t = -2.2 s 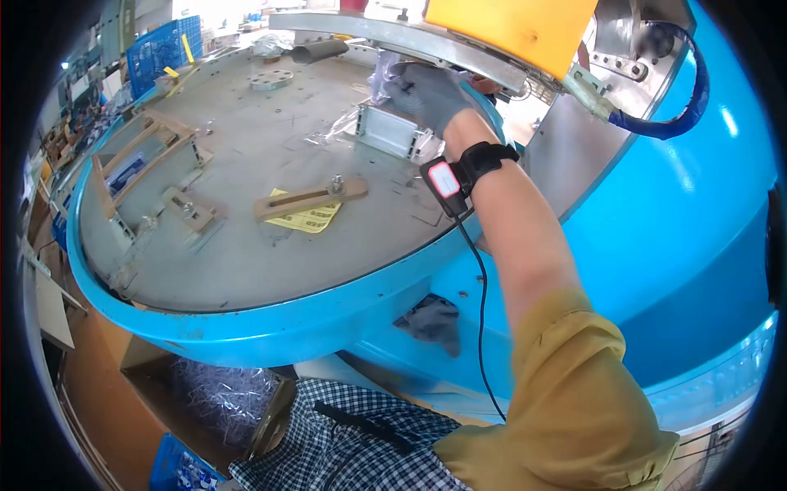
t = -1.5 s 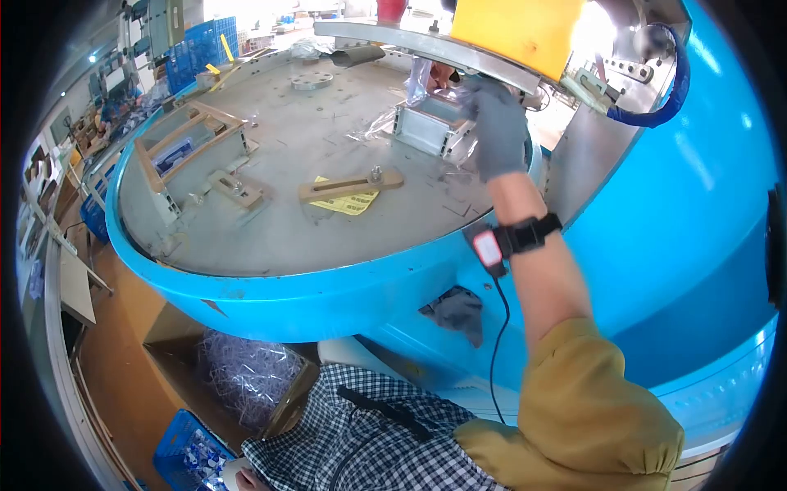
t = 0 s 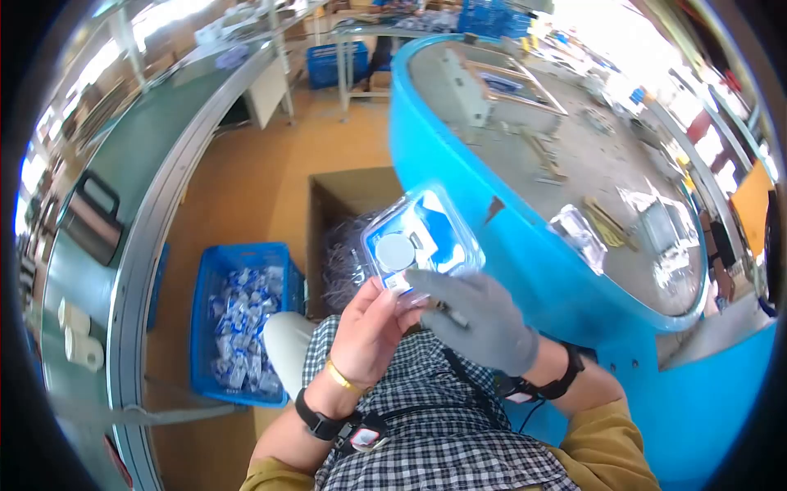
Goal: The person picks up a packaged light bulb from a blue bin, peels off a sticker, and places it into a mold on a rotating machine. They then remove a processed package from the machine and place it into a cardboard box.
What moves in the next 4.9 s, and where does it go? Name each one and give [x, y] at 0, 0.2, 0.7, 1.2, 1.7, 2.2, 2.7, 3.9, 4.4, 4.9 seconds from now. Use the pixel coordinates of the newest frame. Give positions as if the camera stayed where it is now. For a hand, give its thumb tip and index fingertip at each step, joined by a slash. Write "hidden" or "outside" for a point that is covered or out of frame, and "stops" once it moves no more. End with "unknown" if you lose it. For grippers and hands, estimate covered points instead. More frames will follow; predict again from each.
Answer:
blue and white blister pack: [578, 238] [578, 238] [578, 238] [578, 238] [578, 238] [578, 238] [578, 238] [426, 356] [409, 380] [402, 353]
blue and white blister pack: [422, 244] [371, 292] [399, 347] [396, 351] [382, 342] [340, 355] hidden hidden hidden hidden
clear plastic edge trim: hidden hidden hidden hidden hidden hidden hidden hidden [407, 328] [381, 326]
left hand: [383, 296]/[401, 280] [351, 318]/[349, 307] [358, 348]/[362, 341] [360, 328]/[361, 321] [391, 356]/[386, 343] [311, 350]/[315, 344] [234, 348]/[233, 343] [386, 339]/[388, 338] [383, 333]/[386, 334] [401, 359]/[398, 347]
right hand: [432, 316]/[414, 285] [428, 332]/[416, 306] [418, 334]/[401, 319] [419, 348]/[408, 336] [401, 332]/[403, 329] [413, 260]/[412, 263] [500, 300]/[502, 277] [453, 331]/[442, 317] [431, 366]/[420, 356] [416, 344]/[416, 337]

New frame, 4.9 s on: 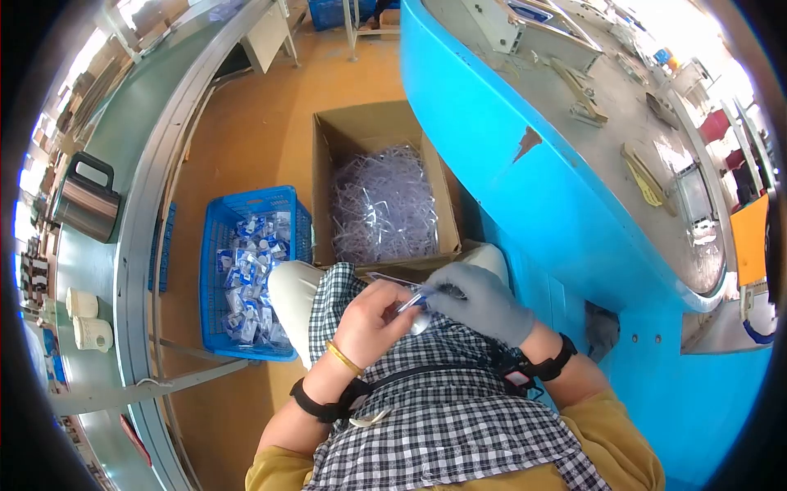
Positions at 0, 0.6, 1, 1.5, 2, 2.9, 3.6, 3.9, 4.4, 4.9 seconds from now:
blue and white blister pack: [416, 307] [364, 301] [375, 307] [402, 302] [239, 307] hidden hidden hidden hidden hidden
blue and white blister pack: hidden hidden hidden hidden hidden hidden hidden hidden [710, 157] [632, 160]
clear plastic edge trim: [391, 280] [441, 273] [373, 154] hidden hidden hidden hidden hidden hidden hidden
left hand: [414, 317]/[411, 303] [332, 290]/[338, 289] [332, 288]/[344, 290] [354, 298]/[363, 310] [237, 319]/[243, 327] [315, 273]/[321, 279] unknown
right hand: [432, 301]/[432, 292] [454, 273]/[458, 275] [436, 253]/[429, 248] [422, 302]/[418, 296] [464, 273]/[460, 280] [713, 189]/[706, 194] unknown

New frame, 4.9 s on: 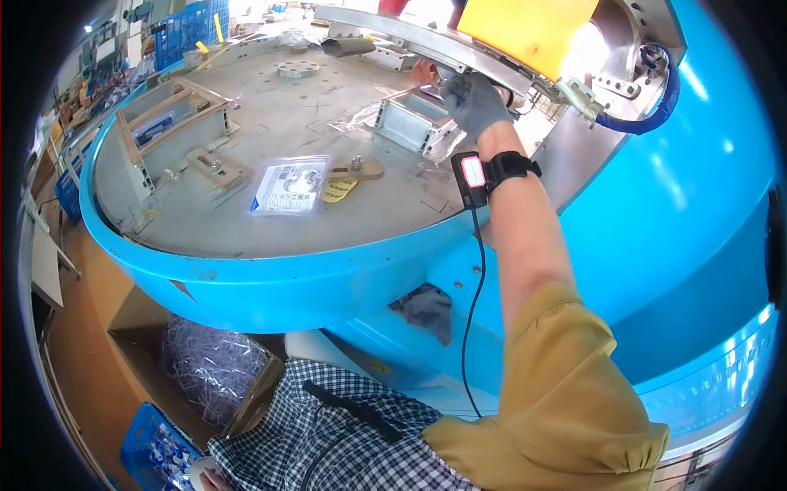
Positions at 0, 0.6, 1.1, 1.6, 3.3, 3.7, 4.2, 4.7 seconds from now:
blue and white blister pack: [290, 185] [290, 185] [290, 185] [290, 185] [290, 185] [290, 185] [292, 183] [236, 355]
blue and white blister pack: hidden [245, 148] [196, 447] [220, 446] hidden hidden hidden hidden
left hand: [210, 470]/[205, 470] [175, 442]/[158, 430] [188, 463]/[186, 458] [192, 467]/[200, 458] outside outside [204, 472]/[197, 466] [204, 472]/[194, 461]
right hand: [446, 93]/[452, 84] [334, 136]/[313, 143] [211, 422]/[196, 404] [218, 434]/[210, 430] [231, 354]/[234, 351] [233, 299]/[222, 287] [331, 180]/[308, 146] [243, 359]/[227, 332]

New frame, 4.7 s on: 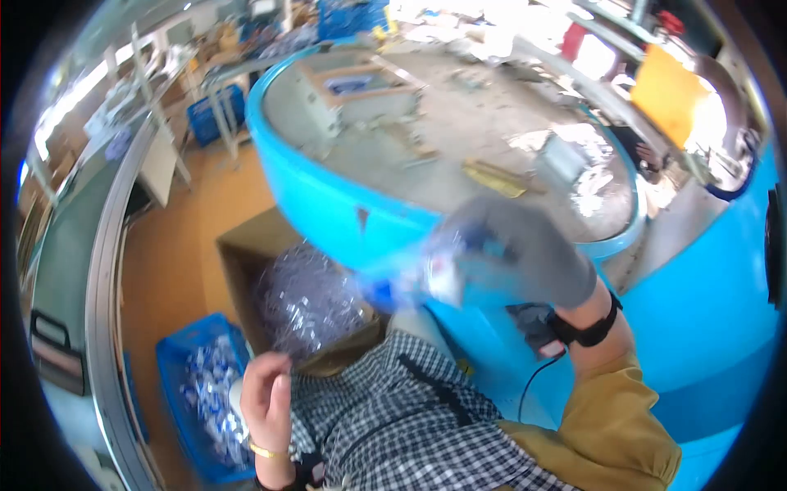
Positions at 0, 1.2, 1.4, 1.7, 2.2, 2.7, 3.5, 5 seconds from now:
blue and white blister pack: [418, 276] [352, 380] [332, 375] [336, 393] [215, 430] hidden hidden hidden
clear plastic edge trim: hidden hidden [307, 366] [329, 340] hidden hidden hidden hidden
left hand: [289, 378]/[285, 365] [343, 386]/[333, 373] [342, 384]/[336, 374] [321, 395]/[314, 388] [207, 446]/[197, 441] [252, 395]/[249, 393] [256, 388]/[252, 387] unknown
right hand: [458, 266]/[450, 245] [343, 370]/[344, 363] [341, 362]/[345, 357] [359, 338]/[365, 336] [342, 320]/[340, 315] [354, 312]/[347, 295] [444, 232]/[462, 219] unknown

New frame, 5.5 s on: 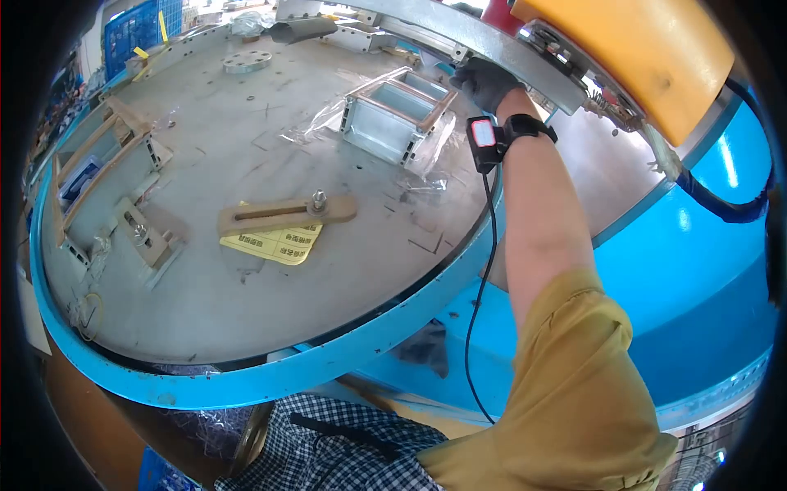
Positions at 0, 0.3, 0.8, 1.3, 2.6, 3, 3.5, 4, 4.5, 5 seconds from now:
blue and white blister pack: hidden hidden [104, 186] hidden hidden [132, 192] [127, 206] outside outside outside

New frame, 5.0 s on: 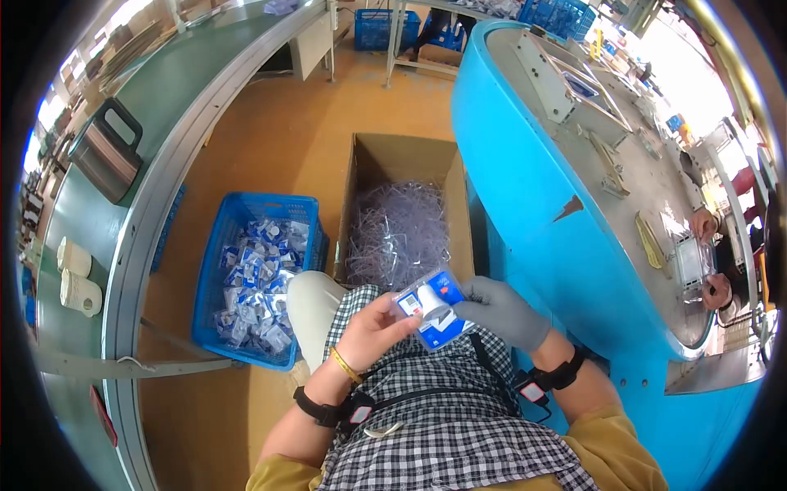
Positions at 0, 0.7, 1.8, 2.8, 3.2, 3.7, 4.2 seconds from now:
blue and white blister pack: [433, 308] [483, 318] [275, 240] hidden hidden hidden hidden
left hand: [416, 320]/[417, 311] [389, 235]/[386, 222] [273, 269]/[271, 264] [332, 286]/[331, 282] [328, 284]/[328, 282] stops
right hand: [461, 310]/[455, 303] [505, 319]/[498, 317] [487, 323]/[478, 322] [603, 243]/[623, 230] stops

